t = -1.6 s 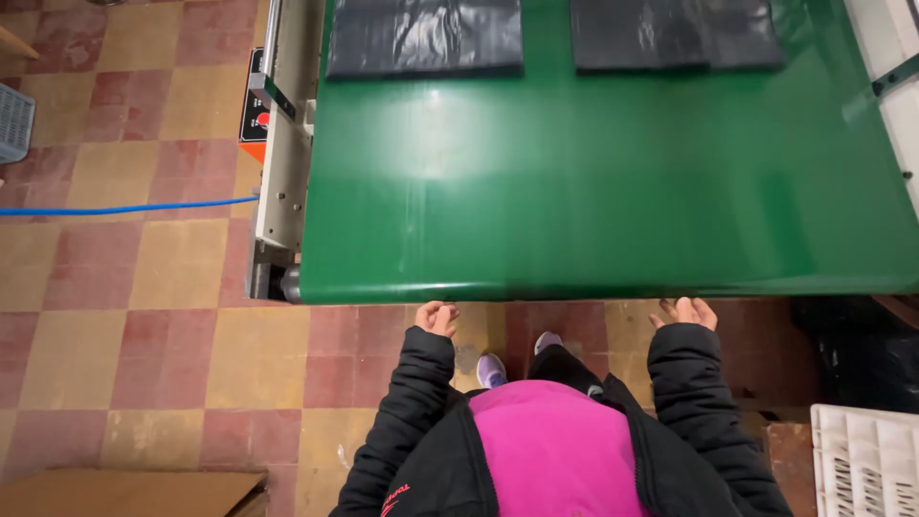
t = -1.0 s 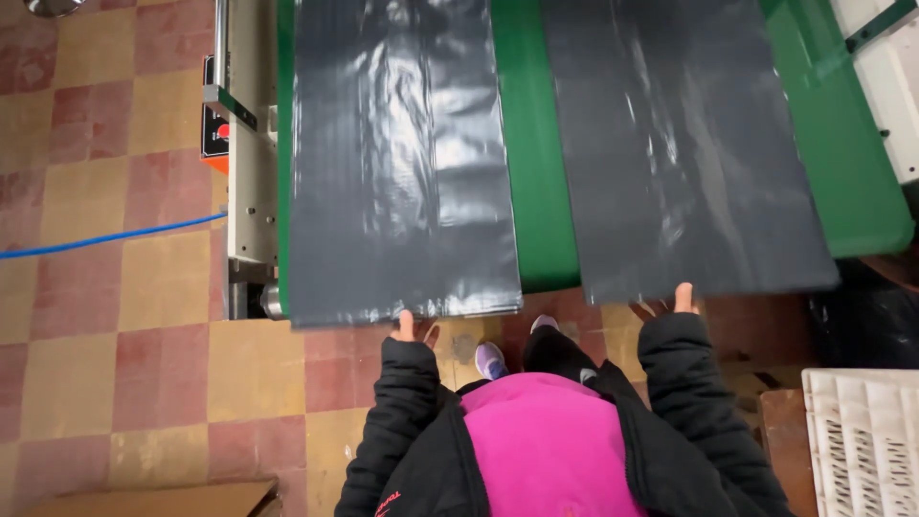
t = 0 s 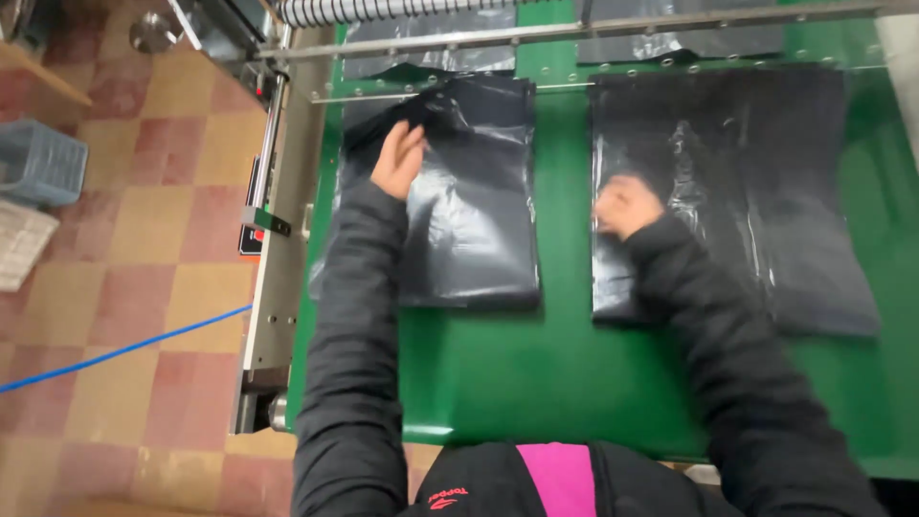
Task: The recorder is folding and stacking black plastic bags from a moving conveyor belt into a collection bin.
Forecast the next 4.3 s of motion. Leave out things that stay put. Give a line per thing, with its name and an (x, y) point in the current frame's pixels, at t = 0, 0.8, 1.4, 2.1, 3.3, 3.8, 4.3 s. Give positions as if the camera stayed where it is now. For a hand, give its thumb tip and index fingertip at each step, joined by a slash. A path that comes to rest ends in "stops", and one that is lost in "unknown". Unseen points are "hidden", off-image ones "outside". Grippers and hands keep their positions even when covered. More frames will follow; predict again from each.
black plastic bag: (448, 201) (510, 275) (544, 337) (501, 361) (471, 403) (291, 393) (291, 393)
black plastic bag: (732, 198) (707, 313) (707, 313) (707, 313) (707, 313) (707, 280) (568, 335)
left hand: (419, 165)/(415, 134) (390, 381)/(376, 379) (539, 337)/(534, 303) (361, 305)/(374, 281) (418, 406)/(403, 407) (551, 342)/(539, 325) (463, 339)/(432, 330)
right hand: (603, 199)/(608, 195) (622, 406)/(639, 366) (620, 232)/(640, 197) (596, 411)/(582, 407) (615, 376)/(610, 365) (781, 336)/(813, 318) (688, 284)/(691, 252)

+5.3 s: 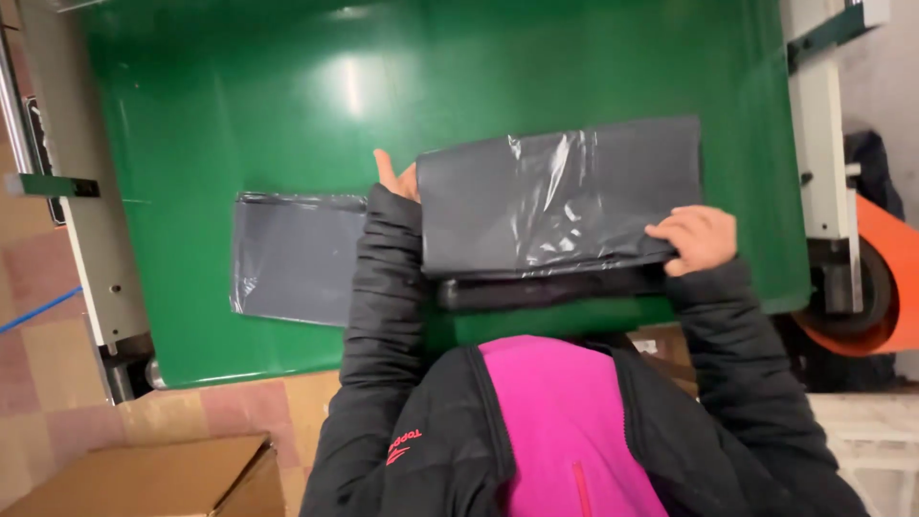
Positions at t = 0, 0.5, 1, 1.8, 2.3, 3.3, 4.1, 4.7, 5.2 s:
black plastic bag: (294, 258) (294, 258) (294, 258) (294, 258) (413, 145) (641, 452) (771, 477) (746, 451) hidden
black plastic bag: (560, 208) (587, 284) (570, 259) (620, 234) (365, 139) outside outside (797, 492) hidden
left hand: (377, 150)/(443, 143) (488, 319)/(491, 286) (528, 186)/(526, 220) (521, 259)/(520, 235) (372, 128)/(341, 127) (677, 478)/(719, 488) (615, 388)/(629, 378) (571, 390)/(578, 379) (524, 360)/(525, 349)
right hand: (666, 242)/(657, 221) (589, 319)/(587, 275) (597, 301)/(591, 287) (655, 231)/(660, 226) (482, 174)/(504, 170) (676, 460)/(710, 429) outside (760, 472)/(768, 480) (653, 344)/(652, 336)

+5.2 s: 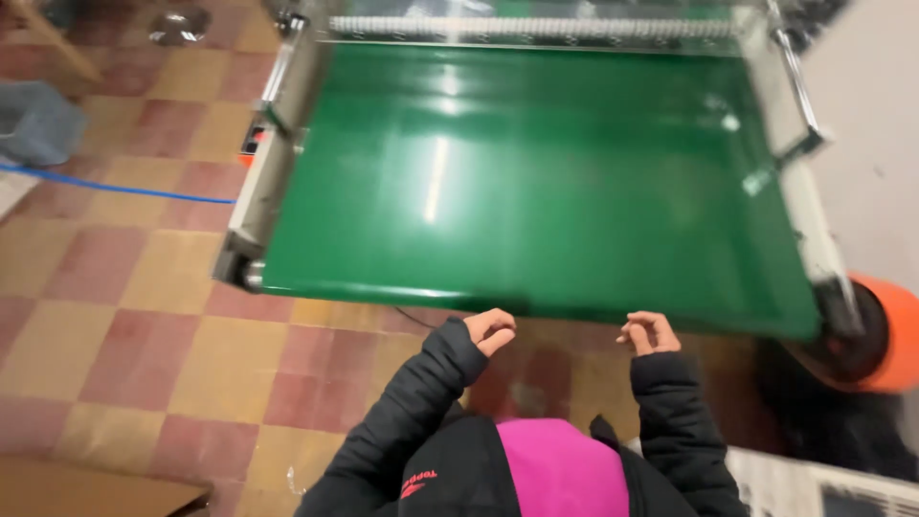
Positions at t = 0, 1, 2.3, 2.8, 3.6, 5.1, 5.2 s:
black plastic bag: hidden (432, 125) (405, 190) (398, 205) (400, 238) (387, 258) (394, 267)
left hand: (508, 333)/(510, 325) (415, 318)/(426, 317) (310, 216)/(292, 209) (304, 301)/(295, 307) (306, 195)/(290, 186) (346, 351)/(346, 333) (359, 359)/(359, 355)
right hand: (637, 322)/(635, 315) (670, 316)/(653, 324) (490, 251)/(508, 227) (514, 262)/(524, 236) (451, 141)/(457, 108) (427, 313)/(409, 287) (399, 350)/(377, 312)

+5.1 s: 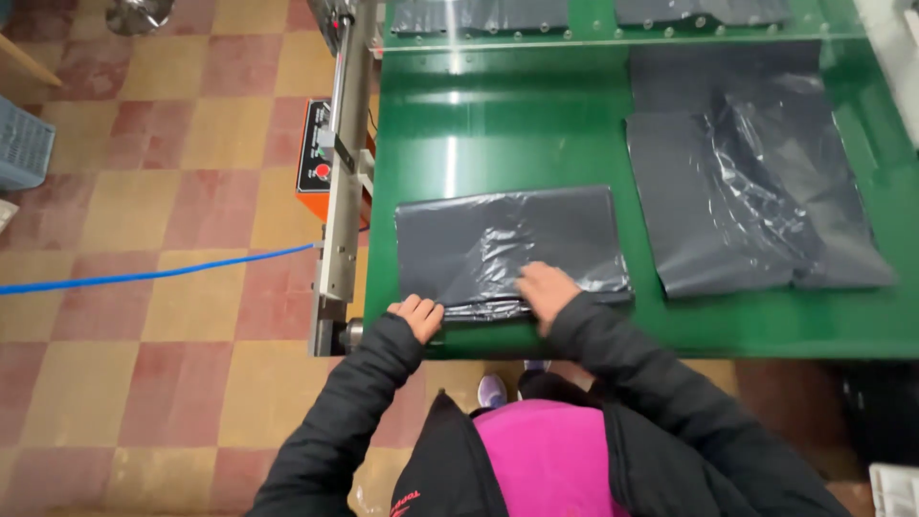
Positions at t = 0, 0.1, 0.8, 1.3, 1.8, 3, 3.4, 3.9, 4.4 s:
black plastic bag: (510, 251) (515, 262) (478, 342) (433, 313) stops
black plastic bag: (750, 180) (750, 180) (750, 180) (577, 220) (535, 221) (612, 205) (656, 213) (681, 251) (685, 245)
left hand: (438, 331)/(441, 314) (448, 340)/(448, 336) (413, 338)/(393, 333) (483, 232)/(460, 202) (411, 223)/(398, 205) (656, 238)/(640, 195) (477, 191)/(530, 186) (578, 290)/(559, 248) (586, 334)/(594, 315)
right hand: (536, 312)/(522, 282) (504, 347)/(488, 305) (554, 356)/(541, 355) (681, 264)/(709, 248) (679, 279)/(691, 267) (657, 102)/(665, 61) (773, 169)/(770, 155) (775, 301)/(760, 281) (751, 305)/(742, 281)

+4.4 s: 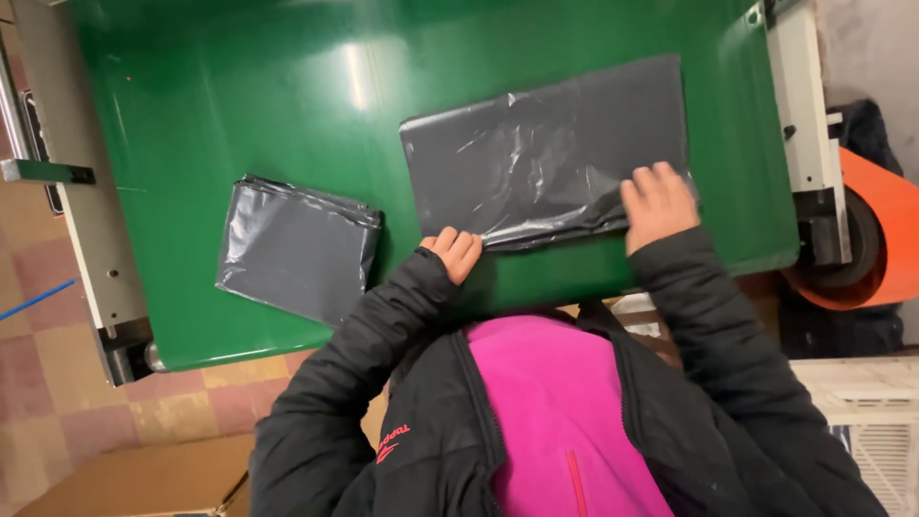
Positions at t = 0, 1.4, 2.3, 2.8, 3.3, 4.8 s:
black plastic bag: (299, 250) (299, 250) (346, 100) (427, 189) (632, 491) hidden
black plastic bag: (546, 158) (549, 153) (347, 95) (438, 180) (639, 493) hidden
left hand: (474, 262)/(479, 242) (404, 139)/(403, 105) (299, 66)/(272, 47) (403, 139)/(417, 119) (446, 224)/(462, 194) (206, 176)/(231, 160)
right hand: (627, 223)/(618, 198) (589, 187)/(611, 165) (376, 107)/(417, 53) (473, 234)/(494, 196) outside (640, 217)/(617, 204)

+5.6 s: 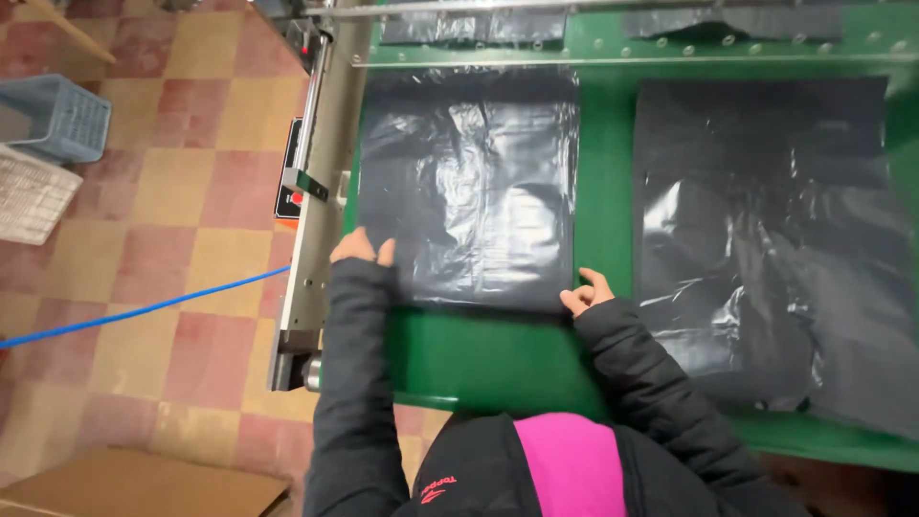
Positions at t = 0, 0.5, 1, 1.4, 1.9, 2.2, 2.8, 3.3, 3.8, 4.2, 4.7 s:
black plastic bag: (471, 194) (465, 232) (462, 238) (457, 234) (448, 241) (450, 230) (475, 261) (401, 270) (392, 241) stops
black plastic bag: (775, 251) (775, 251) (775, 251) (775, 251) (775, 251) (775, 251) (775, 251) (775, 251) (601, 205) (595, 199) (590, 190)
left hand: (395, 244)/(368, 229) (374, 343)/(354, 345) (473, 253)/(465, 210) (384, 177)/(422, 188) (344, 231)/(341, 207) (369, 309)/(370, 289) (406, 238)/(412, 263) (414, 286)/(392, 284) (483, 313)/(474, 300) (500, 219)/(479, 194) (497, 158)/(476, 136)
right hand: (566, 294)/(585, 272) (592, 343)/(597, 314) (546, 127)/(562, 88) (520, 137)/(526, 123) (526, 280)/(518, 274) (523, 296)/(513, 275) (508, 335)/(505, 312) (705, 307)/(728, 302) (723, 316)/(750, 280) (707, 187)/(735, 157) (667, 79)/(691, 28)

